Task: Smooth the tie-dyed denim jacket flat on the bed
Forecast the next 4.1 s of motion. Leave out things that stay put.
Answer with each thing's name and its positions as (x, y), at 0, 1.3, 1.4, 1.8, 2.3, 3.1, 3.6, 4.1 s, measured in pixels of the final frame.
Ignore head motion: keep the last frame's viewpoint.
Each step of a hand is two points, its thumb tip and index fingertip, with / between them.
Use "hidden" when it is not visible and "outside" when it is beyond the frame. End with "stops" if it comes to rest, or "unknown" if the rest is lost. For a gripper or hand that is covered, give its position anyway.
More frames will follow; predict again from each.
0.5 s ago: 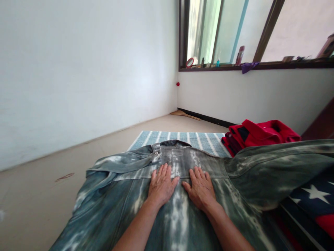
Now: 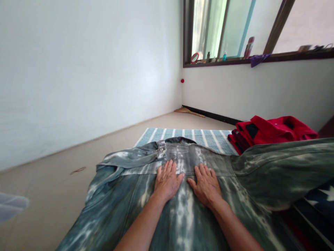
left hand: (181, 174)/(175, 164) (183, 176)/(176, 165) (183, 176)/(176, 165) (180, 175)/(176, 168) (161, 155)/(161, 149) (148, 145)/(148, 148) unknown

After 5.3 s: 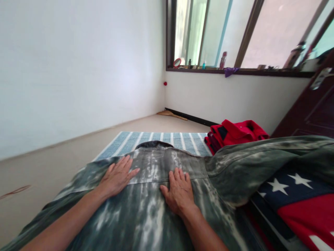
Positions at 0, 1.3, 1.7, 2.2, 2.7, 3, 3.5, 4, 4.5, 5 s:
left hand: (135, 172)/(133, 163) (137, 177)/(132, 166) (138, 176)/(133, 167) (131, 180)/(123, 170) (116, 180)/(105, 174) (132, 172)/(126, 165) (134, 169)/(129, 163) (116, 177)/(112, 171) (109, 198)/(102, 185) (104, 229)/(98, 205)

